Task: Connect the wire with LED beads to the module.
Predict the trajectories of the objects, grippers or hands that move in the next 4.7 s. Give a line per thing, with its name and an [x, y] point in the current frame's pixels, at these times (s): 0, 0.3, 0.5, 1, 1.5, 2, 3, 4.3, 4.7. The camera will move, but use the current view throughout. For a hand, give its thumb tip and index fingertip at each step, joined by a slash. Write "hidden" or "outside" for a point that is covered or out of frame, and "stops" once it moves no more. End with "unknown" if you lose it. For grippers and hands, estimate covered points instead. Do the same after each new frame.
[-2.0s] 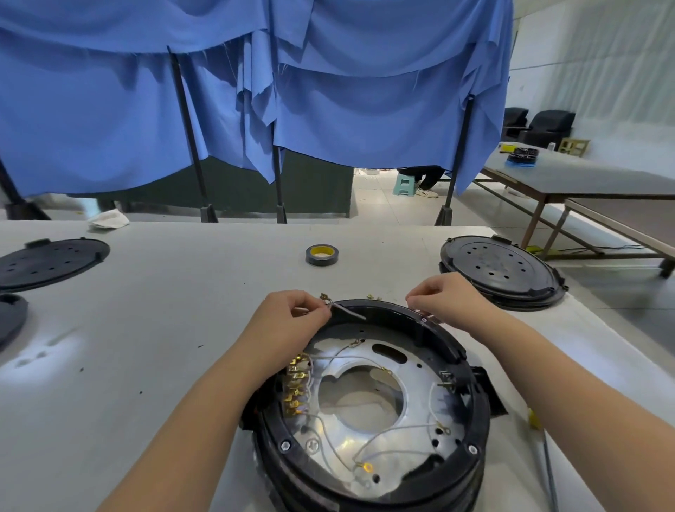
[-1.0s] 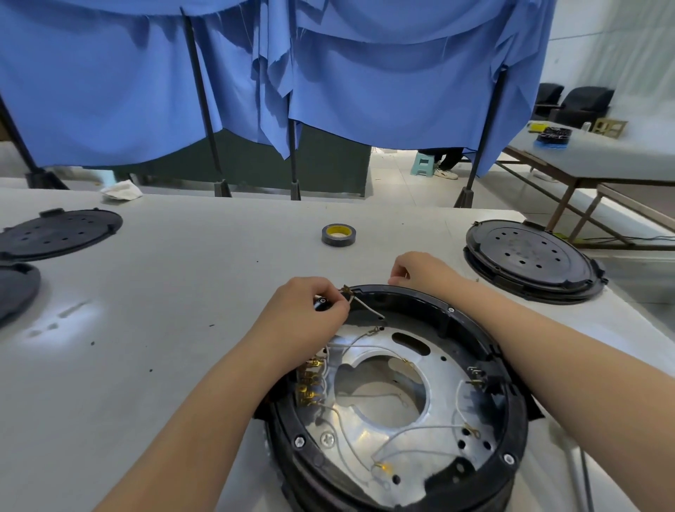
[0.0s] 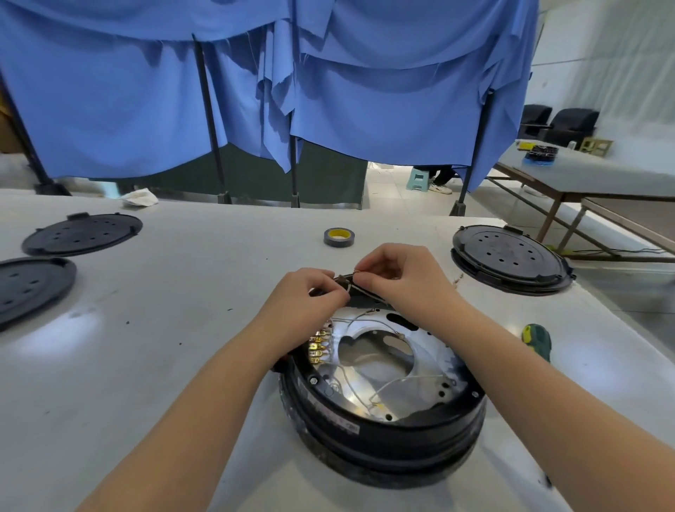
short white wire with brass terminals: [364, 292] [357, 298] [352, 302] [341, 311] [335, 311] [332, 309] stops
left hand: [348, 292]/[354, 298] [345, 306]/[350, 312] [337, 298]/[346, 307] [309, 296]/[315, 289] [308, 296]/[314, 286] [309, 297]/[315, 285] [309, 296]/[316, 285] [313, 294]/[308, 295] [313, 294]/[310, 293]
right hand: [352, 275]/[355, 271] [338, 293]/[344, 290] [340, 293]/[345, 290] [331, 308]/[333, 303] [329, 309]/[329, 304] [323, 307]/[324, 301] stops

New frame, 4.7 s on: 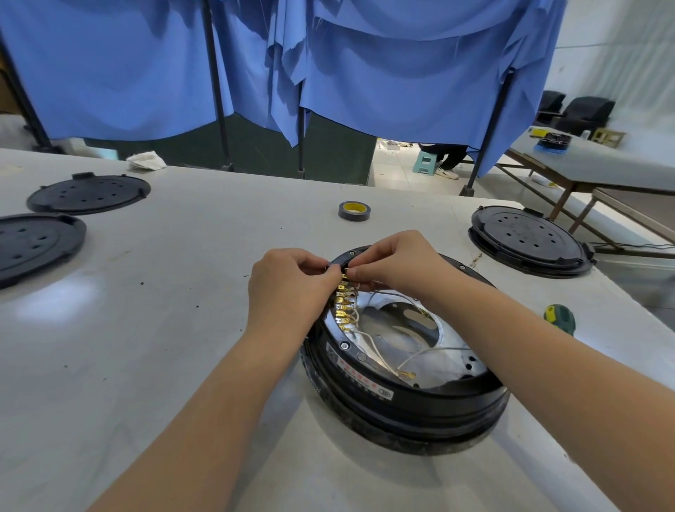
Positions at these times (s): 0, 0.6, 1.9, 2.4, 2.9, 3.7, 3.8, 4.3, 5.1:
left hand: [337, 262]/[333, 261] [336, 262]/[333, 261] [336, 260]/[330, 260] [345, 266]/[353, 264] [342, 259]/[345, 271] [328, 261]/[311, 289] stops
right hand: [347, 276]/[348, 271] [346, 275]/[347, 270] [352, 263]/[350, 259] [353, 264]/[348, 259] [342, 274]/[341, 266] [344, 276]/[345, 277] [343, 278]/[344, 278] [347, 283]/[341, 283] [351, 286]/[345, 287]

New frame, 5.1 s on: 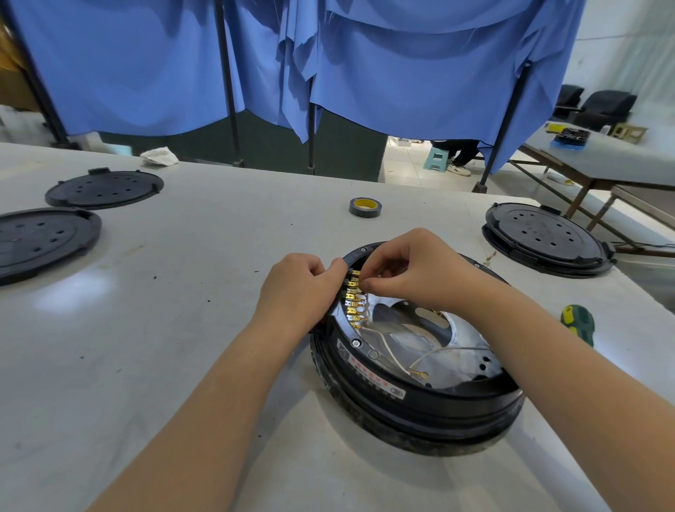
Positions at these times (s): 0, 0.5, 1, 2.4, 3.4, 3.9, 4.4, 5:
short white wire with brass terminals: [359, 276] [356, 278] [357, 279] [377, 277] stops
left hand: [339, 257]/[317, 286] [339, 259]/[315, 287] [339, 259]/[313, 286] [360, 272]/[319, 288] stops

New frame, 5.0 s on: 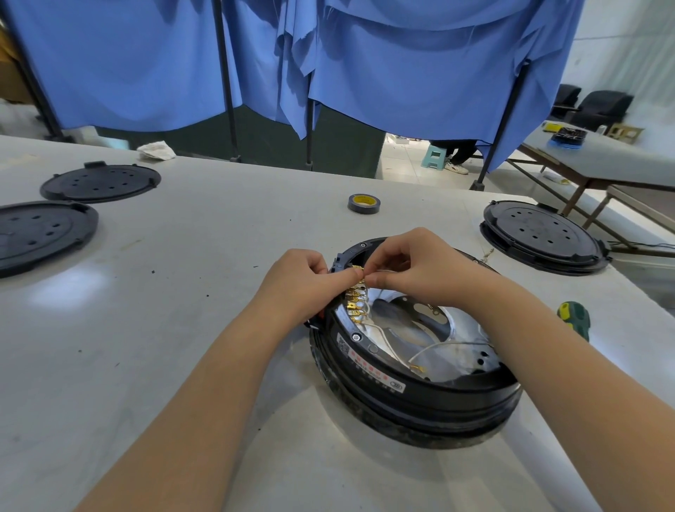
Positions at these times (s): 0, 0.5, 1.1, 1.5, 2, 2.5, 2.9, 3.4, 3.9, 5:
long white wire with ring terminal: [486, 255] [486, 255] [486, 255] hidden hidden hidden [456, 220] [426, 234] [426, 245] [428, 247]
left hand: [360, 267]/[319, 282] [358, 264]/[317, 281] [328, 236]/[305, 278] [343, 252]/[340, 247] [343, 263]/[358, 254] [343, 262]/[356, 252] [342, 263]/[357, 255] [356, 251]/[355, 239] [371, 261]/[375, 252] [370, 269]/[370, 251]
right hand: [361, 280]/[359, 277] [358, 280]/[359, 275] [374, 248]/[368, 253] [389, 226]/[385, 235] [462, 248]/[458, 243] [471, 267]/[463, 268] [468, 226]/[462, 228] [444, 233]/[436, 233] [447, 243]/[437, 241] [449, 248]/[434, 247]

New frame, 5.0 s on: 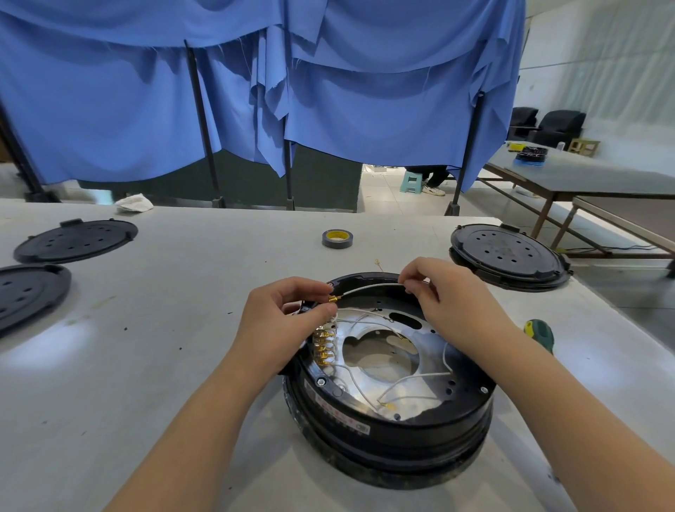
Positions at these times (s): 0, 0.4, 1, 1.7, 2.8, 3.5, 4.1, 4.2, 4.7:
long white wire with ring terminal: [382, 285] [378, 315] [358, 303] [393, 325] [344, 333] [340, 330] [381, 328] [379, 326] [382, 331]
left hand: [336, 308]/[333, 291] [327, 291]/[331, 291] [323, 287]/[327, 289] [306, 294]/[307, 293] [315, 295]/[311, 297] stops
right hand: [410, 279]/[397, 280] [415, 272]/[404, 271] [335, 302]/[339, 287] [327, 334]/[323, 334] [323, 333]/[323, 338] [321, 332]/[318, 334] stops

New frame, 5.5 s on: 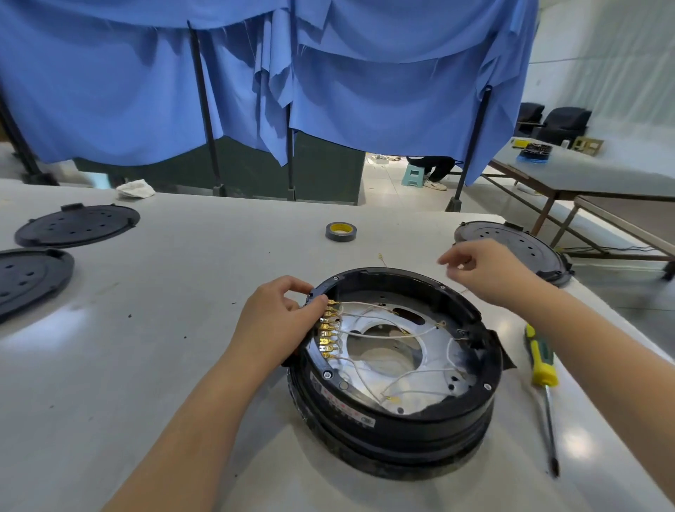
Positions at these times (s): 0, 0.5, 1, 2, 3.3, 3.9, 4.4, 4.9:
white wire with brass terminals: hidden hidden [464, 267] [361, 292] [337, 277] [360, 287] [362, 289] [359, 300]
left hand: [327, 294]/[318, 293] [326, 294]/[319, 293] [326, 293]/[319, 293] [356, 296]/[361, 293] [317, 271]/[326, 281] [338, 285]/[341, 295] [353, 285]/[357, 295] [353, 297]/[359, 302]
right hand: [446, 267]/[436, 263] [456, 300]/[448, 298] [448, 266]/[442, 268] [361, 294]/[353, 286] [370, 288]/[369, 284] [378, 289]/[374, 279] [371, 288]/[363, 280] [360, 303]/[348, 293]

